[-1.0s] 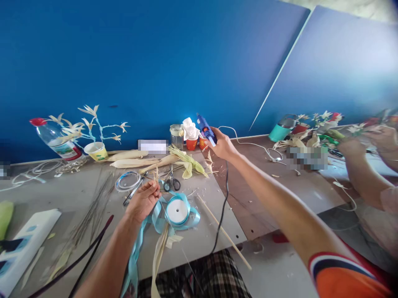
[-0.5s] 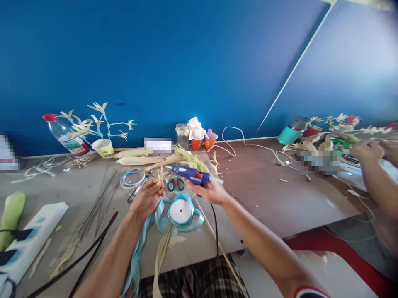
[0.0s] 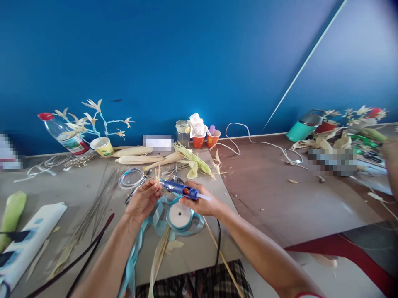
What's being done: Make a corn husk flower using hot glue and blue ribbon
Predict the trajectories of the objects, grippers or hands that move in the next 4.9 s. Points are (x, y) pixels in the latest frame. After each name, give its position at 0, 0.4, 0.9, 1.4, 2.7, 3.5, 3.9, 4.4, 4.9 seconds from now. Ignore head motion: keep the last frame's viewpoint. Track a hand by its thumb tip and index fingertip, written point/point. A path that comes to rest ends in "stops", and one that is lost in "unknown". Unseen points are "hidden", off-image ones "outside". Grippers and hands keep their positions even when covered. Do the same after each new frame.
blue hot glue gun: (181, 190) (182, 190) (182, 191) (182, 190) (183, 191) (188, 187) (198, 170) (199, 169) (202, 171)
corn husk flower on wire stem: (158, 176) (159, 175) (159, 176) (159, 176) (159, 176) (159, 176) (160, 177) (162, 178) (168, 180)
left hand: (160, 185)/(157, 186) (159, 185)/(157, 186) (158, 185)/(156, 185) (160, 185)/(157, 185) (158, 185)/(155, 186) (158, 185)/(156, 187) (159, 185)/(156, 185) (162, 186)/(159, 187) (169, 189)/(166, 188)
right hand: (179, 200)/(188, 198) (180, 199)/(189, 197) (179, 201)/(187, 198) (180, 200)/(189, 197) (180, 202)/(187, 198) (184, 196)/(193, 195) (199, 178)/(202, 174) (200, 177)/(205, 164) (176, 195)/(168, 187)

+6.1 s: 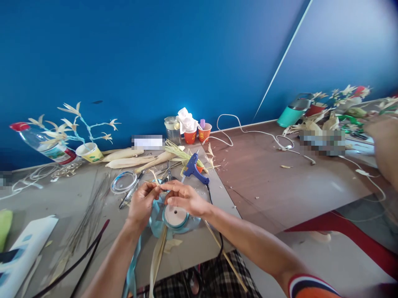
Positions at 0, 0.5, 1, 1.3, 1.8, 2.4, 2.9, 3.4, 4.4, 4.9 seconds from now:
corn husk flower on wire stem: (157, 182) (153, 181) (156, 182) (164, 183) (169, 188) (173, 193) (177, 198) (175, 194) (156, 183) (159, 182)
left hand: (161, 187)/(158, 189) (159, 187)/(159, 188) (161, 187)/(160, 189) (165, 192)/(163, 194) (171, 197)/(167, 199) (174, 203)/(169, 204) (176, 206)/(172, 208) (175, 205)/(170, 206) (159, 192)/(160, 193) (162, 190)/(164, 193)
right hand: (168, 201)/(160, 187) (171, 191)/(167, 187) (172, 189)/(168, 187) (172, 186)/(169, 186) (170, 185)/(173, 191) (172, 191)/(178, 192) (178, 189)/(185, 191) (190, 167)/(195, 175) (178, 183)/(182, 187) (170, 193)/(173, 198)

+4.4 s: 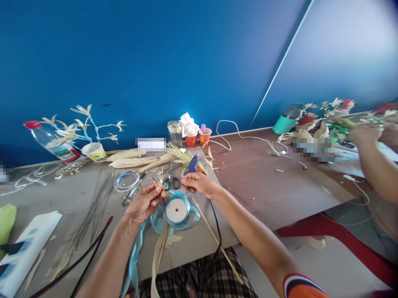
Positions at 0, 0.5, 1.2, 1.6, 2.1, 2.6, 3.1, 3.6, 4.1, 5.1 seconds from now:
blue hot glue gun: (193, 165) (193, 165) (193, 165) (193, 165) (193, 165) (193, 165) (193, 165) (192, 168) (192, 168) (185, 173)
corn husk flower on wire stem: (160, 180) (163, 180) (161, 181) (165, 184) (167, 185) (170, 182) (169, 180) (163, 178) (161, 177) (157, 175)
left hand: (163, 189)/(163, 190) (165, 187)/(167, 191) (165, 187)/(164, 180) (169, 192)/(173, 181) (171, 194)/(174, 180) (170, 190)/(173, 182) (171, 188)/(168, 187) (166, 187)/(163, 183) (164, 185)/(164, 181) (160, 184)/(161, 179)
right hand: (181, 181)/(183, 185) (173, 191)/(175, 196) (170, 187)/(167, 188) (170, 187)/(169, 188) (173, 188)/(174, 192) (170, 190)/(174, 191) (173, 183)/(175, 185) (194, 175)/(201, 166) (196, 177)/(199, 169) (193, 181)/(183, 181)

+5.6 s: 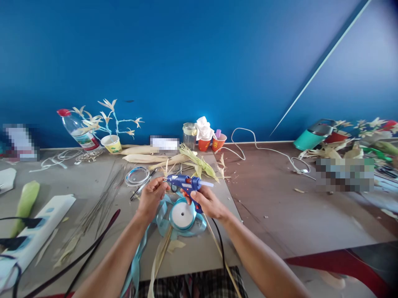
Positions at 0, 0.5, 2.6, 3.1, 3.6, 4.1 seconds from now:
blue hot glue gun: (186, 185) (184, 185) (175, 195) (174, 194) (175, 194) (178, 193)
right hand: (191, 192)/(187, 200) (188, 195)/(190, 200) (183, 207)/(179, 199) (184, 207)/(180, 202) (183, 206)/(180, 200) (185, 206)/(181, 197)

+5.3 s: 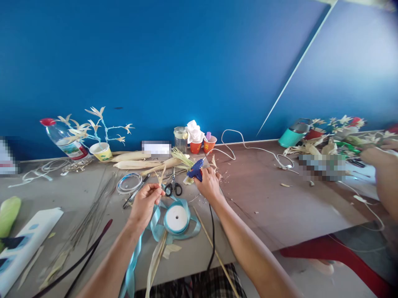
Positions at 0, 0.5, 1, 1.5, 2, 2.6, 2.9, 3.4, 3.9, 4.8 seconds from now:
corn husk flower on wire stem: (160, 179) (151, 177) (155, 179) (159, 182) (158, 184) (159, 184) (158, 183) (162, 184) (166, 188) (159, 186)
thin wooden stick: (215, 252) (215, 252) (215, 252) (215, 252) (219, 257) (215, 181) (191, 175) (184, 186) (186, 197) (183, 195)
left hand: (163, 189)/(159, 188) (155, 185)/(155, 188) (160, 188)/(161, 196) (163, 190)/(161, 201) (166, 192)/(166, 201) (167, 194)/(170, 197) (163, 190)/(170, 187) (163, 192)/(170, 195) (165, 197)/(172, 201) (162, 195)/(167, 195)
right hand: (196, 178)/(200, 172) (199, 174)/(203, 165) (193, 179)/(190, 180) (188, 181)/(187, 182) (202, 230)/(206, 228) (223, 177)/(217, 177) (207, 185)/(200, 189) (184, 190)/(183, 190) (176, 203)/(175, 199) (180, 195)/(179, 195)

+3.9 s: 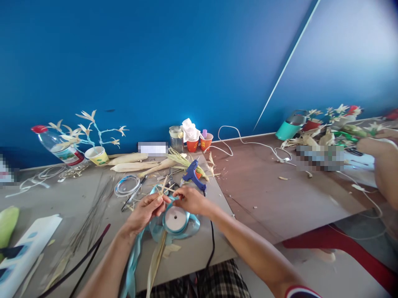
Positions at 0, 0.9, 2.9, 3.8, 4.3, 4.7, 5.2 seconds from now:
corn husk flower on wire stem: (162, 190) (155, 188) (170, 202) (170, 211) (164, 193) (169, 197) (172, 200)
thin wooden stick: (183, 196) (181, 195) (188, 205) (202, 191) (188, 188) (186, 208) (196, 207)
left hand: (162, 198)/(169, 202) (158, 197)/(164, 195) (170, 207)/(173, 214) (168, 215)/(173, 223) (164, 202)/(170, 204) (167, 203)/(169, 211) (170, 208)/(171, 217)
right hand: (174, 204)/(173, 199) (178, 195)/(177, 195) (172, 199)/(178, 208) (188, 179)/(195, 196) (184, 188)/(183, 194) (172, 190)/(170, 193) (173, 195)/(175, 198)

